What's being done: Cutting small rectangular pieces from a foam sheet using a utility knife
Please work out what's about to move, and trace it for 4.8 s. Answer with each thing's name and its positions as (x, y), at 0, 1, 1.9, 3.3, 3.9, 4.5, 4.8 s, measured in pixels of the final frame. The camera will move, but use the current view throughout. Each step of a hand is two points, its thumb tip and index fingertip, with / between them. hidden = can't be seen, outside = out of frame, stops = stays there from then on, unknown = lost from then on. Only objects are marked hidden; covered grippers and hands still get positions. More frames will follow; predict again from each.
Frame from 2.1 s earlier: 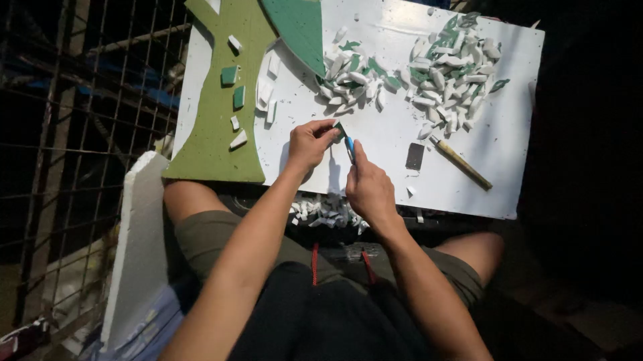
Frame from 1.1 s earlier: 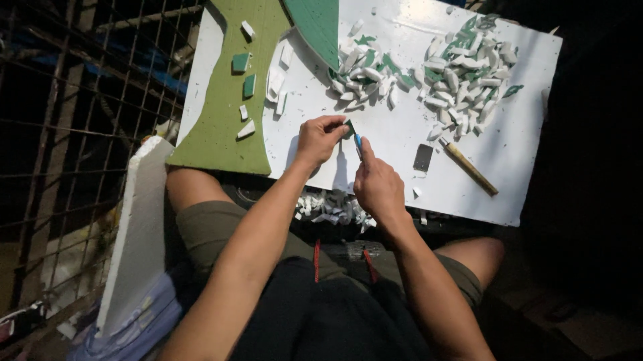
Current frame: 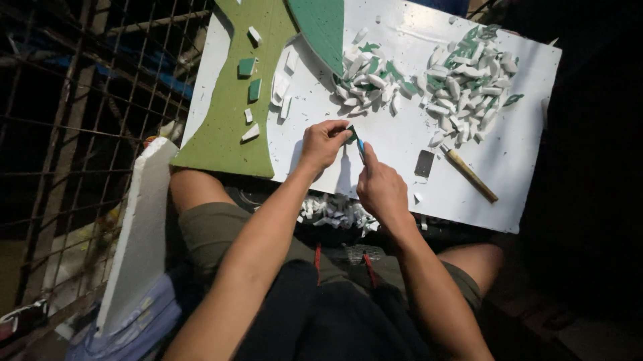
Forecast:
blue utility knife: (361, 148) (358, 148) (358, 148) (362, 153) (384, 154) (375, 131) (379, 132)
right hand: (366, 171)/(364, 146) (363, 170)/(363, 145) (359, 169)/(362, 145) (365, 169)/(366, 147) (368, 168)/(377, 158) (357, 145)/(371, 134) (361, 144)/(373, 135)

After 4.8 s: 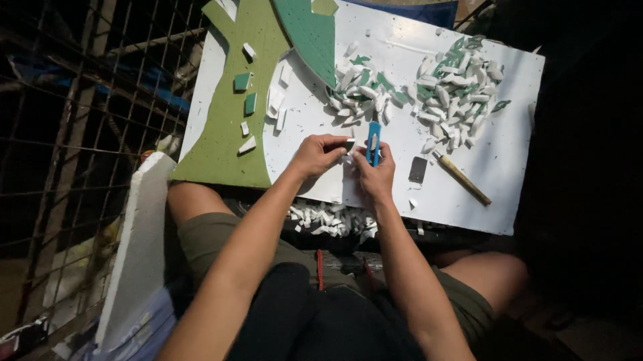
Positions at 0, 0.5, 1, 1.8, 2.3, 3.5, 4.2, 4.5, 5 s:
blue utility knife: (374, 140) (374, 173) (365, 166) (360, 170) (359, 169) (359, 168) (368, 167) (368, 168) (363, 171)
right hand: (357, 152)/(368, 143) (353, 190)/(366, 184) (366, 174)/(371, 157) (363, 176)/(366, 160) (362, 174)/(364, 157) (362, 173)/(365, 157) (369, 172)/(374, 154) (369, 178)/(375, 158) (365, 179)/(368, 160)

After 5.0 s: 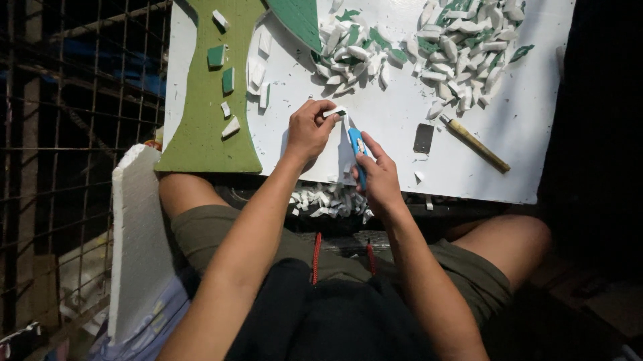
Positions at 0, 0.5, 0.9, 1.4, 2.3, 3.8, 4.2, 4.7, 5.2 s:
blue utility knife: (357, 146) (351, 141) (348, 135) (345, 137) (343, 135) (345, 138) (345, 137) (343, 136) (342, 133)
left hand: (337, 115)/(334, 107) (337, 119)/(335, 109) (337, 113)/(330, 103) (331, 109)/(327, 100) (330, 104)/(328, 99) (333, 109)/(325, 96) (336, 112)/(329, 102) stops
right hand: (359, 155)/(362, 133) (353, 150)/(356, 127) (351, 141)/(355, 122) (349, 138)/(350, 121) (345, 140)/(349, 121) (349, 140)/(351, 122) (349, 137)/(351, 121) (345, 140)/(350, 122) (344, 135)/(349, 118)

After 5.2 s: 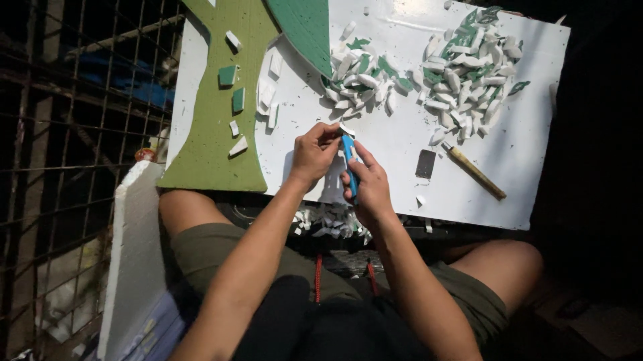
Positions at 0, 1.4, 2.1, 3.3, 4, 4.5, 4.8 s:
blue utility knife: (350, 157) (350, 155) (366, 131) (375, 161) (364, 170) (361, 168) (359, 162)
right hand: (352, 160)/(356, 143) (354, 184)/(351, 150) (355, 148)/(363, 128) (374, 175)/(377, 154) (364, 186)/(368, 164) (360, 184)/(365, 162) (358, 182)/(364, 157)

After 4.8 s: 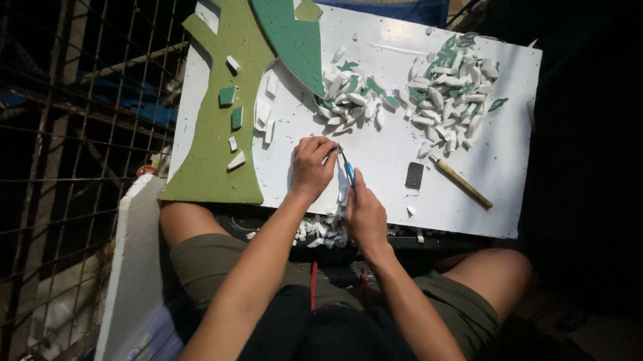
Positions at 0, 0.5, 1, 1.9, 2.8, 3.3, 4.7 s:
blue utility knife: (350, 173) (349, 173) (372, 198) (396, 159) (396, 159) (394, 159) (370, 173)
small green and white foam piece: (269, 131) (269, 131) (269, 131) (269, 131) (269, 131) (268, 129) (348, 154)
left hand: (336, 152)/(337, 147) (337, 152)/(337, 148) (336, 155)/(335, 145) (338, 106)/(340, 87) (363, 210)/(367, 203) (279, 142)/(273, 136) (344, 154)/(347, 149)
right hand: (350, 192)/(355, 169) (350, 191)/(353, 168) (366, 214)/(372, 193) (385, 170)/(389, 165) (385, 170)/(390, 166) (385, 172)/(387, 166) (367, 192)/(374, 166)

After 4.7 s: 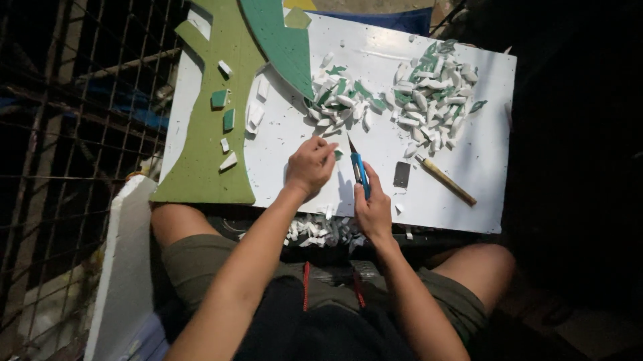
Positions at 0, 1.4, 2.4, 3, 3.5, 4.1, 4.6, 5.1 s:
blue utility knife: (359, 168) (352, 172) (352, 168) (346, 159) (336, 157) stops
small green and white foam piece: (337, 152) (336, 152) (330, 143) (327, 142) stops
left hand: (333, 152)/(336, 148) (335, 150)/(336, 148) (332, 152)/(326, 139) stops
right hand: (356, 187)/(362, 162) (357, 193)/(355, 168) (346, 185)/(344, 187) (350, 183)/(350, 153) (344, 183)/(341, 155) stops

